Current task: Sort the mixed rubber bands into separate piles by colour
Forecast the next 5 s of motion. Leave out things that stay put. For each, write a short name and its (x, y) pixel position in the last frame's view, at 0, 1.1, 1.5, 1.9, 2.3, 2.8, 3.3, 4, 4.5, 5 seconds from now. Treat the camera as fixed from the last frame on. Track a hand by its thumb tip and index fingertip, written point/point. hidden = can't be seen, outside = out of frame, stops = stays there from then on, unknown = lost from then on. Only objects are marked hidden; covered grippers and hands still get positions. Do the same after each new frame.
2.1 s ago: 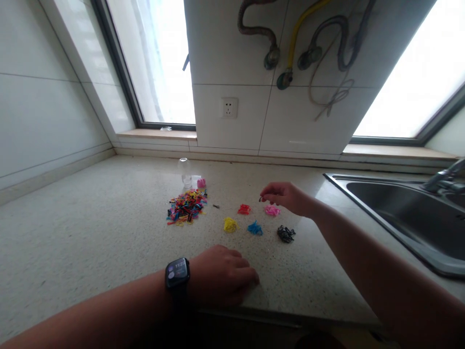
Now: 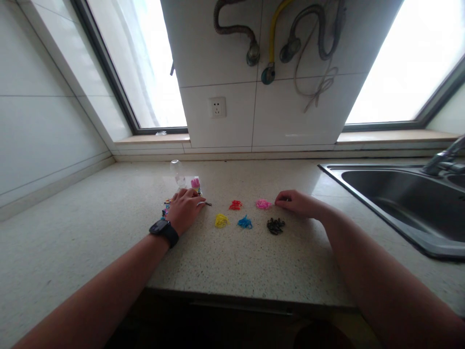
black rubber band: (209, 204) (270, 221) hidden hidden hidden hidden hidden hidden hidden hidden
blue rubber band: hidden hidden hidden hidden hidden hidden hidden (198, 199) (208, 197) (244, 204)
left hand: (205, 204)/(207, 202) (269, 227)/(265, 224) (281, 226)/(274, 224) (265, 251)/(261, 248) (238, 271)/(222, 272) (236, 273)/(222, 273) stops
right hand: (276, 204)/(276, 206) (276, 203)/(276, 206) (277, 204)/(276, 206) (276, 204)/(276, 206) (277, 203)/(277, 206) (277, 204)/(278, 207) (235, 194)/(234, 196) (197, 202)/(203, 199) (210, 198)/(213, 198) (248, 208)/(251, 210)

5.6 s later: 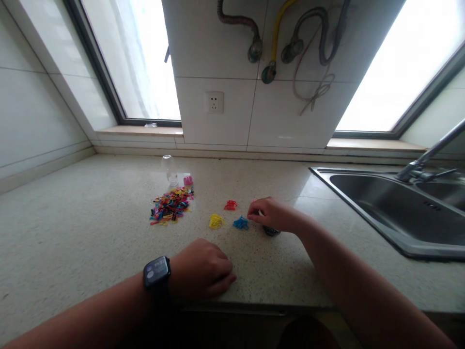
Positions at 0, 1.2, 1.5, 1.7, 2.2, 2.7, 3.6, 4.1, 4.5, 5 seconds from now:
left hand: (232, 278)/(218, 280) (209, 222)/(205, 227) (180, 200)/(182, 200) (178, 204)/(181, 203) (182, 209)/(183, 209) (190, 211)/(191, 211) (205, 222)/(210, 224) (190, 211)/(198, 209) (184, 205)/(190, 203) (176, 194)/(179, 191)
right hand: (250, 218)/(250, 221) (273, 194)/(271, 198) (274, 193)/(272, 197) (273, 194)/(272, 197) (273, 194)/(272, 198) (272, 196)/(271, 201) (269, 196)/(270, 200) (269, 196)/(270, 201) (268, 197)/(268, 200) (266, 187)/(263, 189)

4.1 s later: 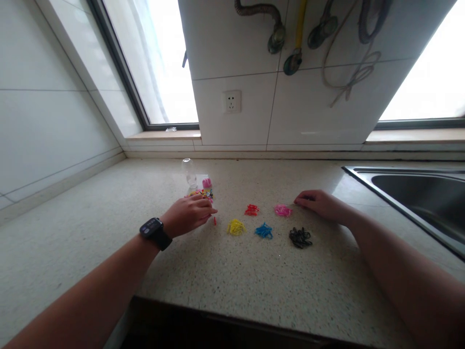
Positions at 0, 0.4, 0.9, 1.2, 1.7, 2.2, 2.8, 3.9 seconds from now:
red rubber band: (215, 221) (215, 221) (215, 221) (215, 221) (214, 220) (234, 200) (256, 206) hidden
left hand: (210, 216)/(217, 213) (204, 209)/(210, 207) (196, 197)/(199, 195) (195, 196)/(196, 194) (195, 196)/(196, 194) (197, 198)/(197, 196) (197, 199)/(198, 196) (204, 201)/(206, 195)
right hand: (295, 201)/(296, 206) (295, 202)/(294, 205) (293, 192)/(289, 193) (241, 203)/(237, 203) (219, 216)/(211, 219) (240, 197)/(238, 198) (260, 205)/(257, 205) (305, 189)/(302, 189)

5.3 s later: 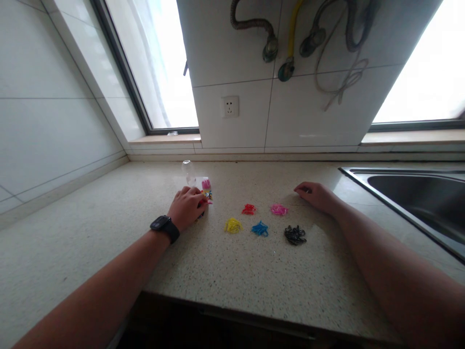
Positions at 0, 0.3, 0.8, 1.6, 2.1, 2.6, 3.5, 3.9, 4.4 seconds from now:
pink rubber band: (209, 202) (210, 202) (209, 200) (255, 208) (280, 206) hidden hidden hidden hidden
left hand: (207, 203)/(207, 202) (206, 203)/(206, 202) (208, 193)/(207, 196) (255, 209)/(253, 209) (281, 205)/(280, 205) (270, 223)/(271, 225) (266, 299)/(261, 292) stops
right hand: (297, 191)/(295, 192) (297, 191)/(295, 192) (297, 192)/(295, 193) (295, 192)/(293, 192) (296, 192)/(293, 193) (297, 192)/(293, 193) (263, 188)/(260, 190) (216, 206)/(215, 203) (213, 203)/(215, 203)

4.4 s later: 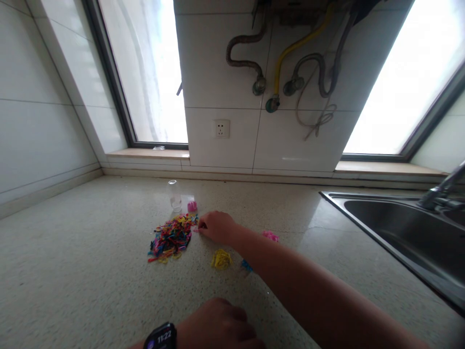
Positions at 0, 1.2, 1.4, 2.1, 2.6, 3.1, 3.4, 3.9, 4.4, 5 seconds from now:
pink rubber band: (196, 229) (271, 232) hidden hidden hidden hidden hidden hidden hidden hidden
blue rubber band: hidden hidden hidden hidden hidden hidden hidden (185, 240) (189, 240) (202, 238)
left hand: outside outside outside outside (228, 298)/(234, 298) (187, 247)/(185, 241) (186, 247)/(186, 242) (184, 243)/(183, 241) (187, 242)/(185, 239) (203, 241)/(201, 239)
right hand: (199, 230)/(201, 229) (276, 231)/(274, 233) (277, 234)/(274, 235) (278, 227)/(275, 231) stops

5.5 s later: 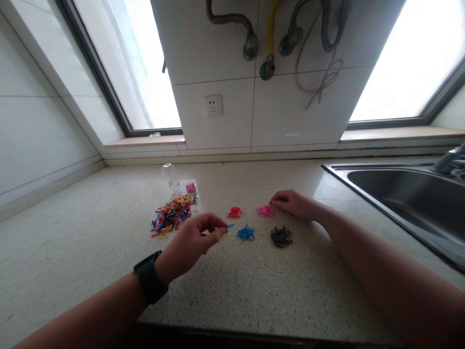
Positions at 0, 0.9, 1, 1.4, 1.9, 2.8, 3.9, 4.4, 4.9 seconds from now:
black rubber band: hidden (191, 218) (191, 218) (191, 218) (191, 218) (208, 211) (279, 226) hidden hidden
left hand: (226, 231)/(225, 230) (234, 259)/(246, 246) (235, 269)/(245, 260) (235, 281)/(247, 276) (236, 285)/(246, 275) (235, 286)/(246, 274) (232, 279)/(249, 276) stops
right hand: (272, 204)/(271, 206) (271, 206)/(270, 207) (272, 206)/(270, 208) (272, 202)/(270, 203) (211, 206)/(211, 207) (211, 211)/(210, 212) (284, 226)/(281, 226) (281, 235)/(274, 235) (282, 255)/(268, 230)

